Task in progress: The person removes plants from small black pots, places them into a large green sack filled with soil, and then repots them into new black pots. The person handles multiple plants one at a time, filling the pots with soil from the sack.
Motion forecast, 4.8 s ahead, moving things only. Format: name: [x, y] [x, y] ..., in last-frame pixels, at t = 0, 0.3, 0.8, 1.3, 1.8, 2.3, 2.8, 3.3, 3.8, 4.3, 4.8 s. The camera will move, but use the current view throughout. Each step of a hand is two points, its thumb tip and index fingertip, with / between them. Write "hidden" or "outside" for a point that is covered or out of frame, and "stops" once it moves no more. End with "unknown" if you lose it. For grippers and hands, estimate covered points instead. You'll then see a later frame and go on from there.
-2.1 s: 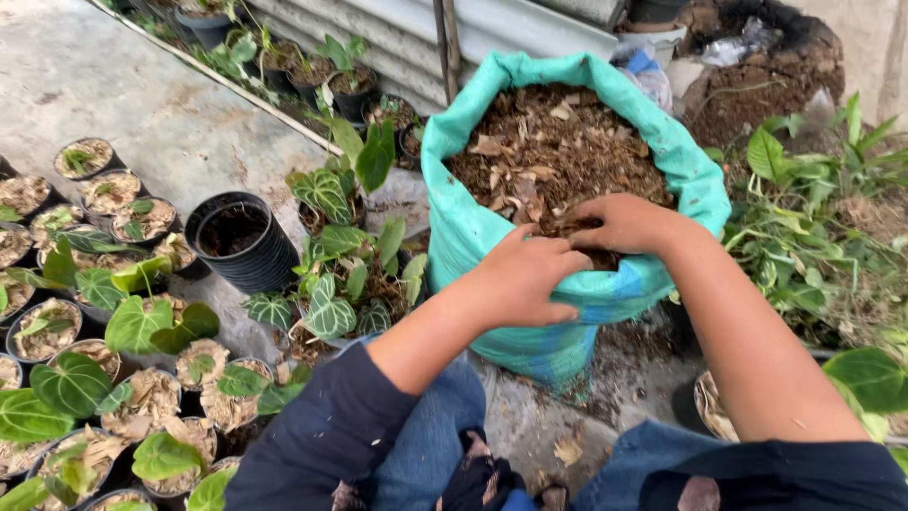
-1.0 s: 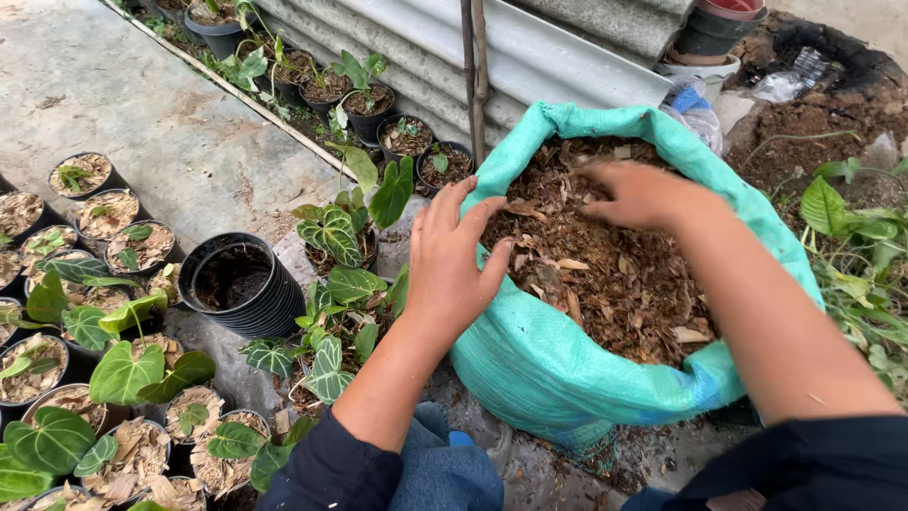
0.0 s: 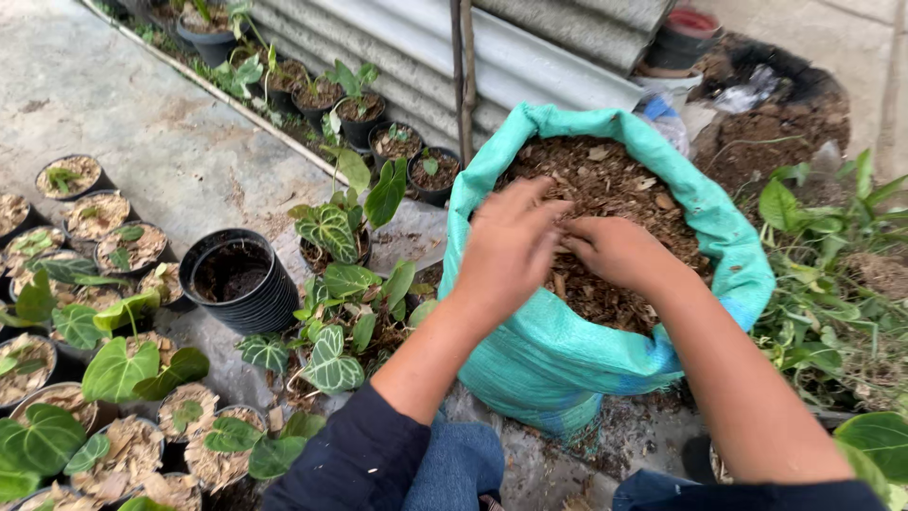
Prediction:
small black plastic pot: hidden hidden hidden outside outside outside outside [726, 269] [710, 270] [728, 296] [672, 258]
two-leaf anthurium plant with root ball: hidden hidden hidden outside outside outside outside [829, 253] [845, 276] outside outside
left hand: [559, 232]/[571, 198] [619, 241]/[595, 218] [717, 333]/[707, 266] outside outside outside [765, 346]/[766, 326] [609, 227]/[663, 242] [617, 237]/[658, 251] [641, 244]/[652, 249] [638, 269]/[576, 239]
right hand: [569, 256]/[558, 233] [656, 225]/[638, 207] [781, 230]/[682, 225] outside outside outside outside [763, 250]/[739, 235] [731, 261]/[726, 231] [765, 251]/[757, 225] [825, 232]/[810, 224]

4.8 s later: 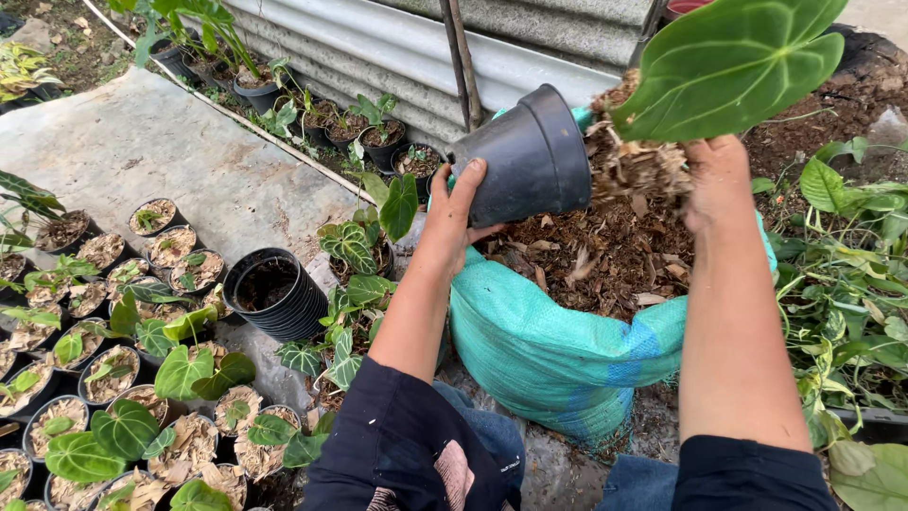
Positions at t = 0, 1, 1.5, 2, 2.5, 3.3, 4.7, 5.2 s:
small black plastic pot: [522, 159] [546, 226] [654, 283] [637, 280] [561, 208] [508, 208] [518, 194] [512, 189]
two-leaf anthurium plant with root ball: [674, 121] [635, 211] stops
left hand: [473, 165]/[456, 163] [538, 260]/[490, 145] [522, 212]/[530, 203] [518, 219]/[537, 220] [548, 231]/[563, 218] [483, 257]/[457, 180] [485, 248]/[457, 170] [479, 251]/[457, 172]
right hand: [685, 117]/[676, 114] [647, 182]/[642, 162] [657, 267]/[760, 131] [634, 256]/[767, 153] [666, 159]/[599, 156] [505, 241]/[504, 227] [525, 208]/[506, 169] [535, 183]/[540, 168]

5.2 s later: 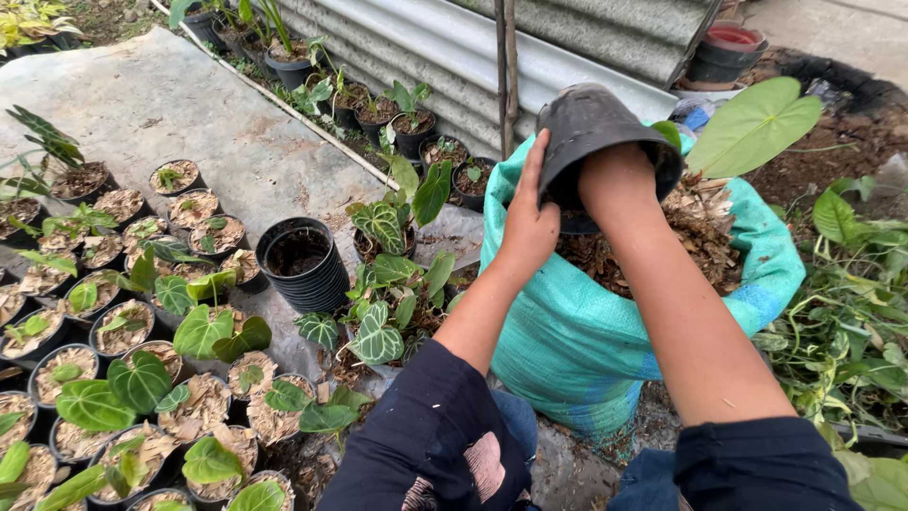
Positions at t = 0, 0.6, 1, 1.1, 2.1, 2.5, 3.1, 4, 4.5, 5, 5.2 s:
small black plastic pot: [603, 145] [611, 151] [572, 135] [577, 136] [605, 165] [621, 178] [576, 154] [594, 157] [575, 130] [289, 215] [284, 246]
left hand: [544, 211]/[540, 132] [553, 218]/[552, 141] [523, 192]/[514, 114] [528, 195]/[517, 116] [599, 217]/[564, 149] [593, 201]/[557, 136] [531, 197]/[500, 135] [528, 213]/[532, 138] [529, 198]/[523, 123] [279, 230]/[264, 219] [275, 244]/[265, 258]
right hand: [592, 159]/[596, 147] [555, 153]/[558, 122] [603, 210]/[601, 205] [603, 192]/[589, 182] [671, 167]/[646, 148] [700, 175]/[679, 158] [628, 190]/[622, 183] [569, 190]/[563, 185] [598, 234]/[583, 219] [647, 253]/[645, 247] [633, 258]/[638, 249]

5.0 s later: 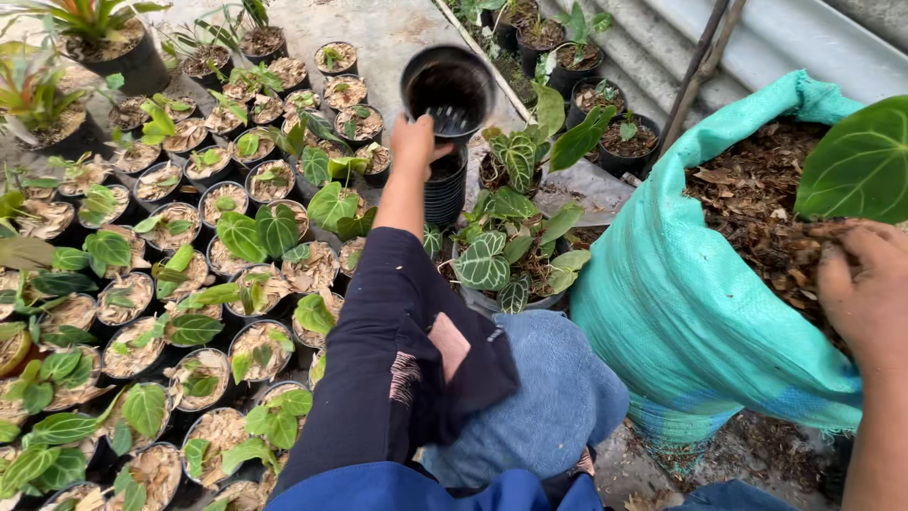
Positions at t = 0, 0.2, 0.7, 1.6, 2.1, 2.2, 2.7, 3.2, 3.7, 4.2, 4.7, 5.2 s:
small black plastic pot: [447, 94] [429, 129] [433, 157] stops
two-leaf anthurium plant with root ball: [865, 177] [865, 177] [865, 177] outside outside outside outside outside outside outside outside outside
left hand: [432, 107]/[420, 94] [422, 122]/[407, 135] [494, 94]/[471, 64] outside/[880, 317] outside/[851, 176] outside/[854, 150] [866, 210]/[868, 134] [886, 225]/[846, 143] [898, 207]/[853, 132] [897, 203]/[830, 141] [902, 223]/[858, 153] outside/[894, 175]
right hand: [831, 246]/[830, 238] [808, 247]/[819, 239] outside outside outside outside outside outside outside outside outside outside

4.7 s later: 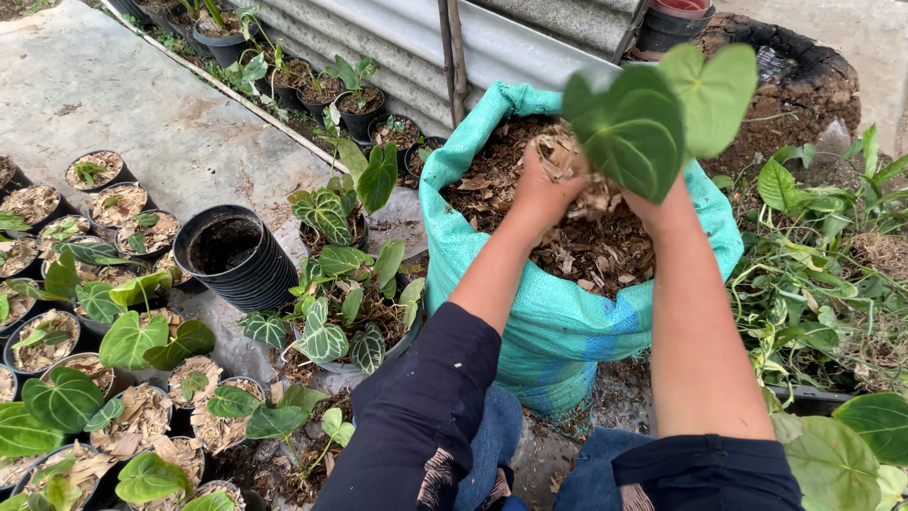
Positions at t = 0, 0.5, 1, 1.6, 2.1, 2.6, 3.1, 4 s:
two-leaf anthurium plant with root ball: [607, 149] [617, 149] [614, 153] [624, 134] [575, 146] [596, 151] [588, 141] [591, 158]
left hand: [589, 179]/[548, 134] [583, 158]/[573, 144] [578, 153]/[553, 129] [495, 207]/[500, 181] [578, 165]/[551, 139] [580, 161]/[541, 132] [572, 165]/[514, 129] [572, 155]/[562, 137]
right hand: [598, 151]/[600, 132] [612, 166]/[619, 147] [622, 137]/[620, 131] [663, 112]/[661, 103] [603, 127]/[598, 121] [637, 121]/[623, 127] [616, 128]/[625, 130] [612, 154]/[612, 148]

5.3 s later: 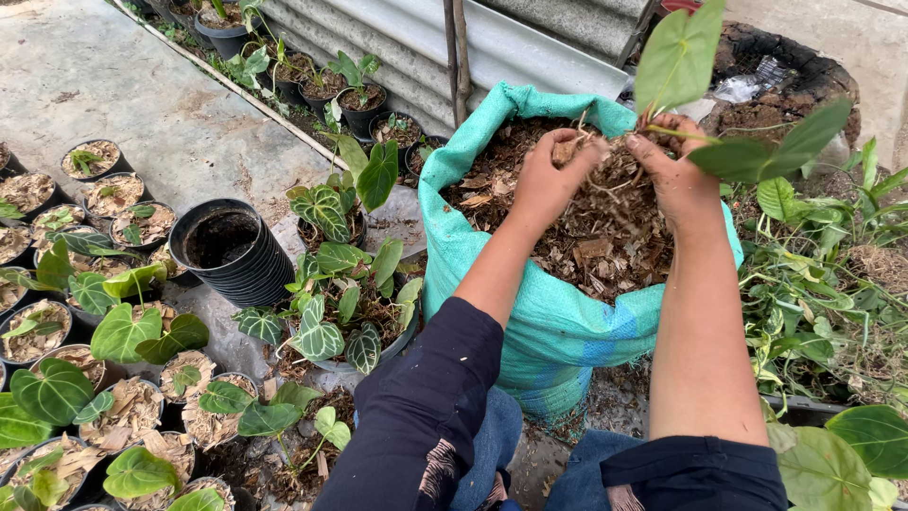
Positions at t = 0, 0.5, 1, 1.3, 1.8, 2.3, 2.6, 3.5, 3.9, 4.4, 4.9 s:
two-leaf anthurium plant with root ball: [636, 145] [641, 148] [639, 148] [639, 142] [628, 144] [623, 137] [667, 132] [662, 135] [650, 136] [634, 139] [626, 143]
left hand: [597, 151]/[572, 137] [583, 160]/[580, 150] [615, 167]/[601, 147] [630, 175]/[603, 155] [597, 164]/[588, 142] [607, 166]/[588, 134] [600, 134]/[569, 116] [635, 165]/[623, 133] [626, 158]/[625, 134] [615, 157]/[612, 148] [614, 162]/[605, 154]
right hand: [630, 142]/[647, 126] [659, 118]/[664, 118] [652, 131]/[648, 139] [660, 121]/[659, 117] [627, 135]/[642, 129] [640, 133]/[656, 123] [697, 109]/[702, 104] [688, 126]/[664, 115] [682, 119]/[663, 105] [662, 118]/[640, 117] [654, 125]/[636, 122]

